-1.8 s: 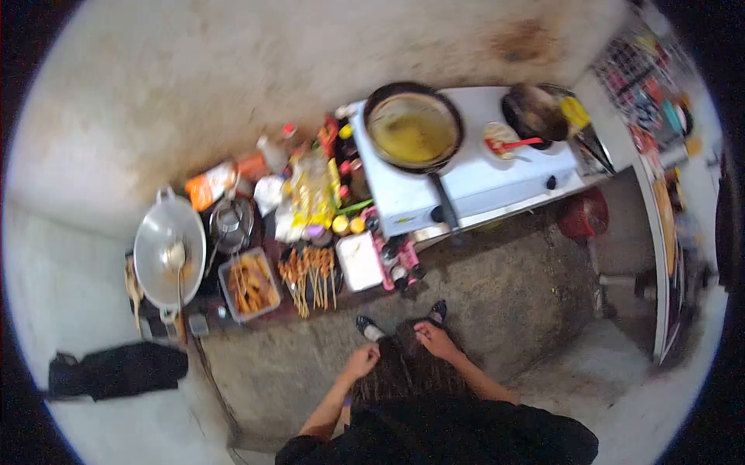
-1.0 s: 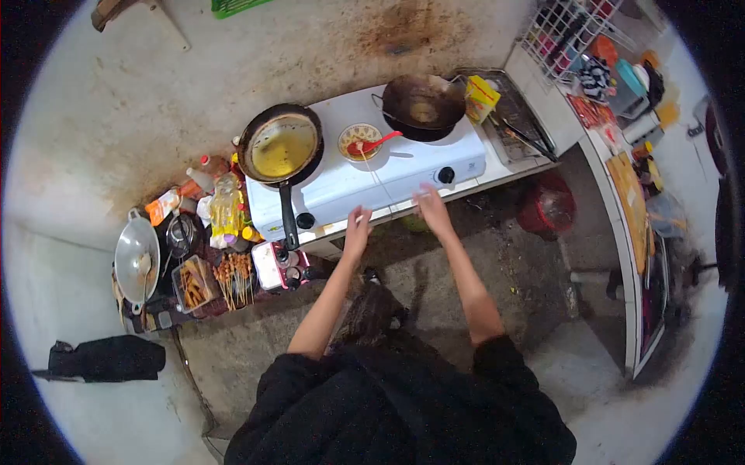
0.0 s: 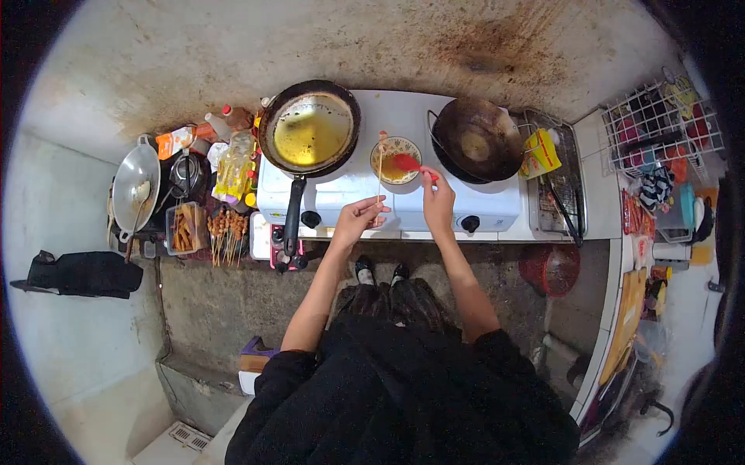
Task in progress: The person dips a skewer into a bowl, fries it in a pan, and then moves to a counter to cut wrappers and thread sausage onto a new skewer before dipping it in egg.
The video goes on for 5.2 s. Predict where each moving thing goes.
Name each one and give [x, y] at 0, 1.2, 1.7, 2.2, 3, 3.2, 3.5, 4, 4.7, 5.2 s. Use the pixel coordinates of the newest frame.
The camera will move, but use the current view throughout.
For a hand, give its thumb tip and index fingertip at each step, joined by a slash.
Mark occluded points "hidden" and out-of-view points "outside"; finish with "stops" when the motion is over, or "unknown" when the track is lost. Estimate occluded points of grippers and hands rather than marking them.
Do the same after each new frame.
red plastic spoon: [417, 166] [417, 158] [419, 165] [421, 151] [415, 159] [418, 159] [420, 159] [421, 163] [407, 166] [341, 131]
bamboo skewer with sausage piece: [381, 169] [378, 180] [376, 182] [378, 178] [379, 170] [376, 173] [374, 175] [325, 173] [316, 169] [313, 168]
left hand: [380, 204]/[384, 200] [377, 217]/[375, 212] [375, 215]/[369, 209] [379, 216]/[373, 208] [378, 212]/[374, 206] [376, 214]/[371, 209] [373, 216]/[367, 208] [332, 191]/[331, 191] [319, 195]/[321, 191] [317, 197]/[322, 195]
right hand: [428, 174]/[426, 168] [432, 167]/[427, 162] [453, 169]/[443, 167] [442, 164]/[437, 159] [446, 166]/[436, 163] [452, 168]/[442, 164] [454, 168]/[445, 164] [457, 172]/[447, 168] [434, 169]/[424, 166] [355, 123]/[352, 125]

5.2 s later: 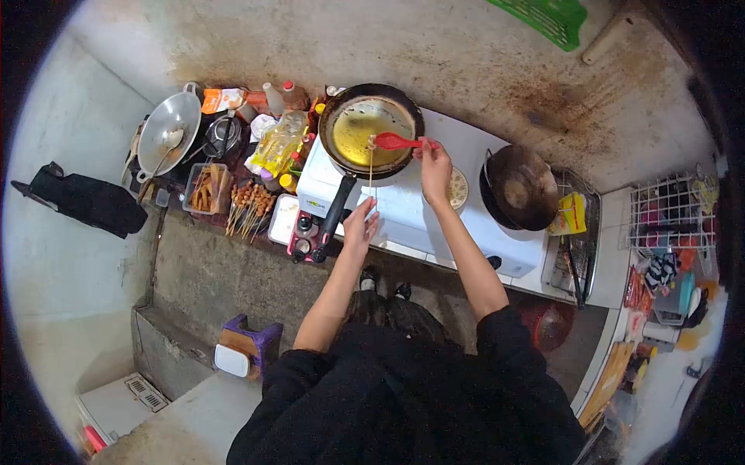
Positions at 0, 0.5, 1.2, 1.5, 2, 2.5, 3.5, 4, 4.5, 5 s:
red plastic spoon: [405, 143] [413, 126] [452, 199] [451, 190] [398, 141] [392, 132] [451, 171] [453, 196] [443, 168] [389, 137]
right hand: [427, 141]/[422, 142] [427, 131]/[427, 128] [477, 206]/[470, 203] [485, 200]/[476, 196] [424, 137]/[418, 138] [408, 127]/[406, 128] [477, 176]/[471, 175] [477, 202]/[471, 198] [482, 177]/[469, 174] [409, 130]/[406, 133]

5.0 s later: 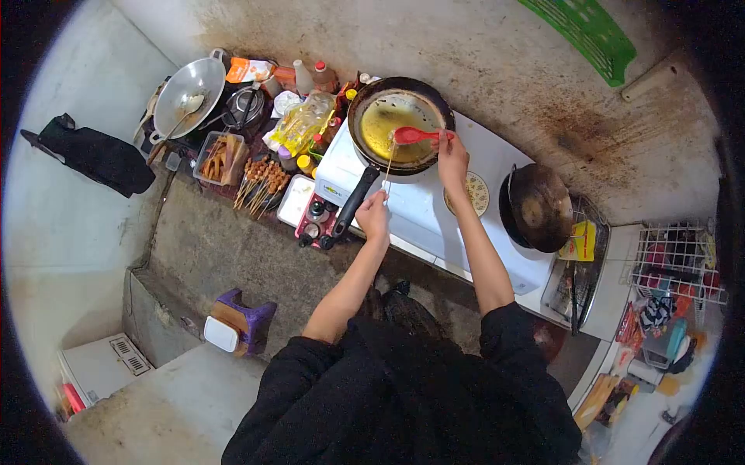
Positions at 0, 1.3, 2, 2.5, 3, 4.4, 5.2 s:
red plastic spoon: [421, 136] [487, 208] [495, 208] [497, 208] [500, 208] [506, 209] [513, 212]
bamboo skewer with sausage piece: [389, 164] [393, 163] [395, 170] [396, 173] [399, 173] [390, 185] [362, 148]
left hand: [382, 191]/[384, 191] [386, 191]/[388, 191] [386, 197]/[390, 195] [384, 202]/[389, 200] [393, 205]/[394, 205] [375, 214]/[376, 215] [324, 165]/[324, 159]
right hand: [443, 133]/[439, 134] [522, 227]/[510, 219] [529, 230]/[519, 222] [531, 231]/[521, 223] [534, 232]/[524, 223] [540, 235]/[529, 224] [545, 238]/[535, 227]

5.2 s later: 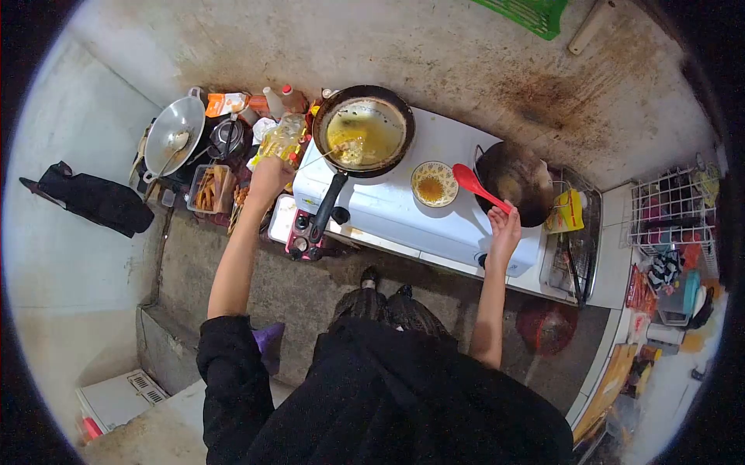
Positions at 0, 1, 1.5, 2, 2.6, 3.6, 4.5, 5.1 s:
red plastic spoon: [478, 189] [411, 145] [385, 149] [373, 146] [377, 147] [358, 153] [385, 138] [408, 142]
bamboo skewer with sausage piece: [322, 156] [330, 165] [328, 171] [329, 173] [324, 173] [323, 174] [324, 163] [326, 163]
left hand: [290, 177]/[290, 171] [295, 180]/[295, 175] [298, 182]/[298, 179] [298, 187]/[298, 184] [296, 189]/[295, 184] [303, 188]/[299, 188] stops
right hand: [516, 209]/[505, 201] [432, 150]/[428, 147] [392, 144]/[392, 144] [383, 143]/[384, 144] [386, 137]/[388, 139] [366, 155]/[366, 151] [401, 142]/[398, 141] [438, 152]/[430, 148]

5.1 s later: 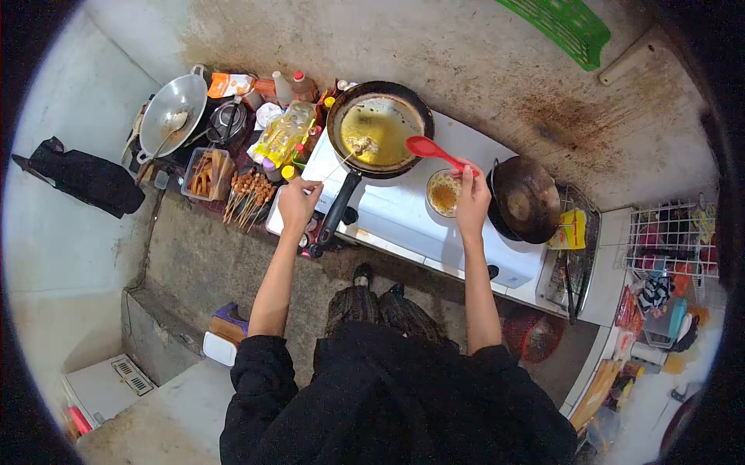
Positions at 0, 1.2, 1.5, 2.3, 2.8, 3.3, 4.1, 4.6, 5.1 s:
red plastic spoon: [438, 152] [449, 174] [453, 175] [432, 161] [451, 180] [469, 197] [469, 206] [455, 206] [454, 206]
left hand: [319, 186]/[315, 185] [318, 179]/[315, 179] [317, 180]/[315, 179] [328, 182]/[323, 180] [330, 185]/[330, 188] [334, 183]/[330, 182] [336, 181]/[332, 179] [338, 185]/[334, 182] [341, 180]/[332, 164]
right hand: [468, 168]/[458, 162] [481, 190]/[471, 183] [484, 192]/[474, 186] [463, 170]/[453, 166] [487, 196]/[475, 189] [506, 217]/[495, 208] [501, 224]/[491, 216] [479, 221]/[473, 214] [498, 255]/[504, 251]

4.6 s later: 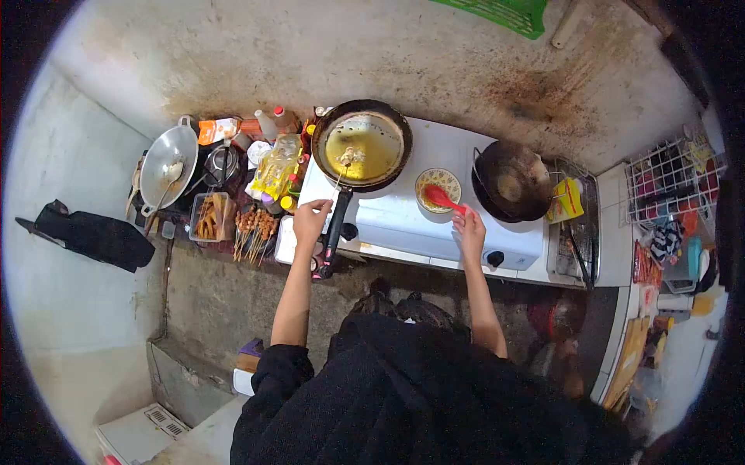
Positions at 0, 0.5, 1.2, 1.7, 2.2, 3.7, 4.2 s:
black-handled metal tongs: [577, 253] [577, 253] [578, 254] [577, 247] [593, 239] [396, 161] [398, 156]
left hand: [331, 203]/[327, 202] [332, 197]/[321, 185] [476, 247]/[478, 236] [464, 248]/[465, 237] [339, 212]/[331, 201] [327, 206]/[331, 203] [327, 204]/[330, 202]
right hand: [469, 209]/[462, 204] [495, 238]/[501, 234] [583, 276]/[604, 269] [584, 278]/[595, 276] [586, 278]/[595, 278] [415, 176]/[433, 164] [418, 170]/[442, 171]

